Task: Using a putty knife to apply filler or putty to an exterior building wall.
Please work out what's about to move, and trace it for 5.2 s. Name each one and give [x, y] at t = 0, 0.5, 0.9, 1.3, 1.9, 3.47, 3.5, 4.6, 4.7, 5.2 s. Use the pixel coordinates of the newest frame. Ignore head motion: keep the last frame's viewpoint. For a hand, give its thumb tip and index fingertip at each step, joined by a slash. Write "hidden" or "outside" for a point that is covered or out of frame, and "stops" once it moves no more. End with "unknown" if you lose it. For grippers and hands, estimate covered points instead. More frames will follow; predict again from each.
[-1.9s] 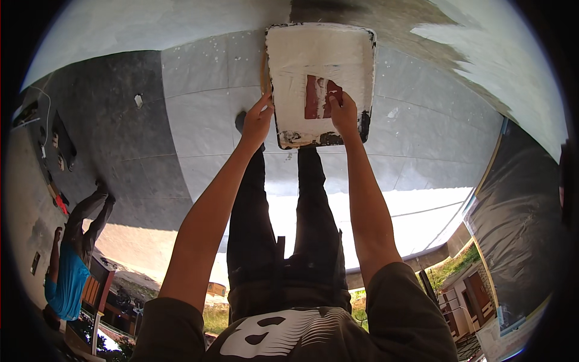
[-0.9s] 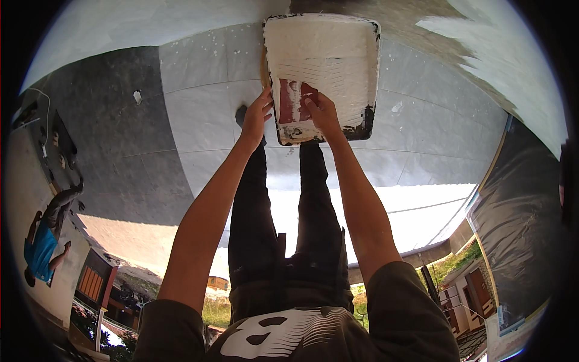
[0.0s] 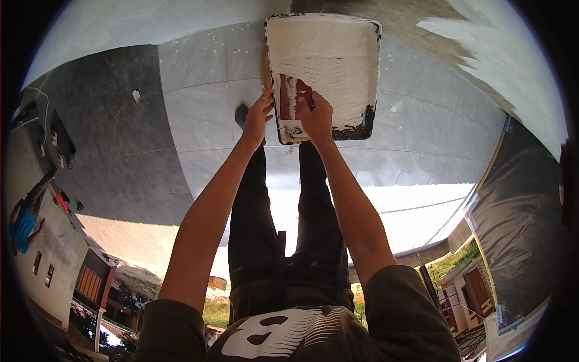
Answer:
red putty knife: [292, 97] [296, 91] [303, 92] [303, 92] [305, 95] [301, 93] [302, 93] hidden hidden hidden
left hand: [263, 95]/[268, 85] [263, 96]/[268, 86] [262, 97]/[268, 86] [263, 96]/[269, 86] [259, 97]/[266, 88] [263, 97]/[268, 88] [263, 97]/[268, 89] [179, 106]/[186, 83] [161, 82]/[168, 54] unknown
right hand: [301, 98]/[299, 96] [305, 91]/[303, 90] [314, 93]/[309, 89] [311, 91]/[310, 89] [315, 95]/[315, 94] [311, 94]/[310, 92] [310, 95]/[310, 93] unknown

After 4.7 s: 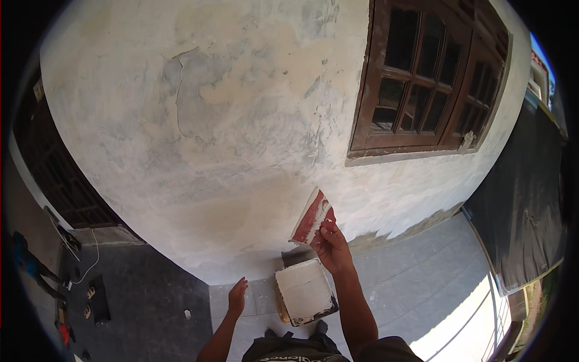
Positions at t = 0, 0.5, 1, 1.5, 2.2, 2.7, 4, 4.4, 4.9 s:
red putty knife: [313, 218] [357, 97] [359, 43] [364, 9] [377, 20] outside [363, 66] outside [322, 72]
left hand: [243, 285]/[243, 278] [219, 97]/[220, 64] [249, 26]/outside [259, 23]/outside outside outside outside outside outside
right hand: [323, 229]/[324, 223] [371, 111]/[369, 96] [372, 53]/[367, 42] [368, 18]/[372, 9] [382, 31]/[388, 26] [369, 4]/outside [367, 84]/[366, 69] outside [338, 94]/[324, 67]

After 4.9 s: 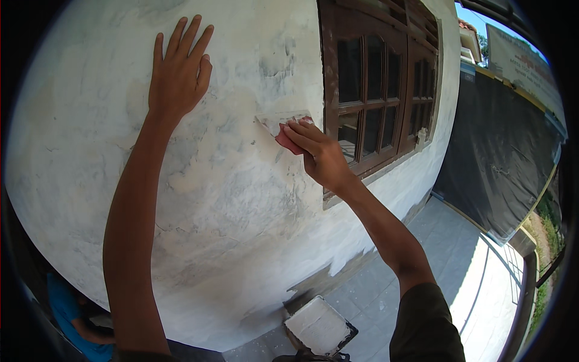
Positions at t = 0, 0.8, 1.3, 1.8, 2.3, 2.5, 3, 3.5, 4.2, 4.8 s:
red putty knife: [285, 130] [286, 80] [313, 122] [284, 39] [288, 27] [283, 79] [316, 57] [279, 51] [281, 43] [287, 116]
right hand: [305, 147]/[287, 125] [310, 95]/[287, 76] [326, 129]/[319, 114] [298, 59]/[286, 34] [303, 50]/[292, 22] [296, 105]/[281, 78] [328, 63]/[324, 54] [293, 74]/[281, 49] [296, 63]/[282, 35] [302, 138]/[289, 111]

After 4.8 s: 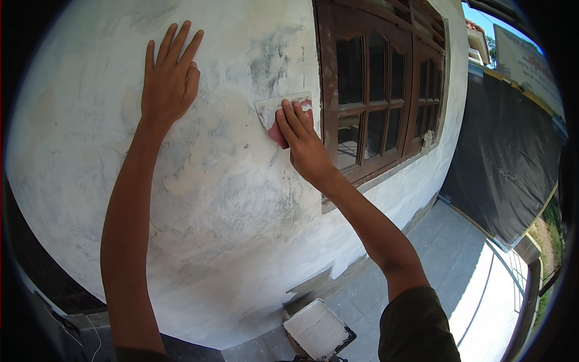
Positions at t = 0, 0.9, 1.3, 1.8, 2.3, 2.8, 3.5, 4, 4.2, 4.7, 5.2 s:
red putty knife: [279, 118] [270, 30] [282, 123] [276, 43] [294, 42] [288, 154] [269, 50] [306, 33] [273, 61] [279, 26] [281, 164]
right hand: [295, 140]/[280, 113] [297, 40]/[279, 29] [297, 129]/[284, 122] [297, 57]/[278, 37] [311, 62]/[300, 37] [302, 164]/[285, 145] [283, 60]/[277, 55] [319, 63]/[307, 47] [286, 80]/[274, 58] [293, 45]/[283, 22] [306, 173]/[284, 160]

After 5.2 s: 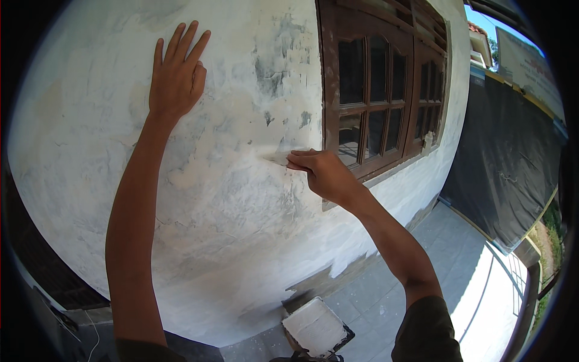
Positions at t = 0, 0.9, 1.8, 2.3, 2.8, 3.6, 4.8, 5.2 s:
red putty knife: [286, 159] [289, 71] [266, 53] [298, 125] [296, 54] [290, 33] [285, 116] [278, 78]
right hand: [310, 169]/[288, 155] [299, 91]/[289, 69] [265, 69]/[265, 54] [319, 134]/[293, 118] [298, 74]/[293, 55] [292, 43]/[292, 42] [296, 126]/[282, 103] [285, 103]/[273, 78]

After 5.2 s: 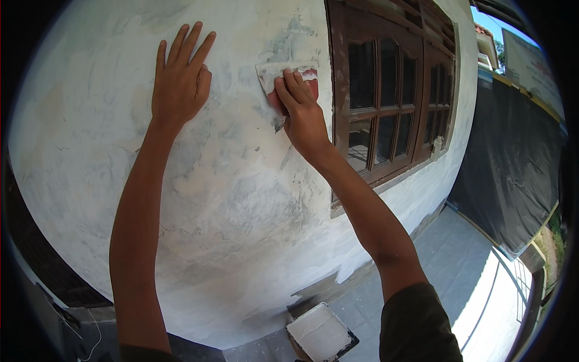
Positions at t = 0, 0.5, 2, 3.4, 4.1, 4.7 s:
red putty knife: [282, 81] [311, 59] [282, 135] [332, 224] [284, 99] [291, 46]
right hand: [290, 107]/[277, 81] [325, 82]/[312, 58] [292, 143]/[277, 121] [339, 239]/[338, 221] [294, 123]/[281, 96] [302, 69]/[290, 43]

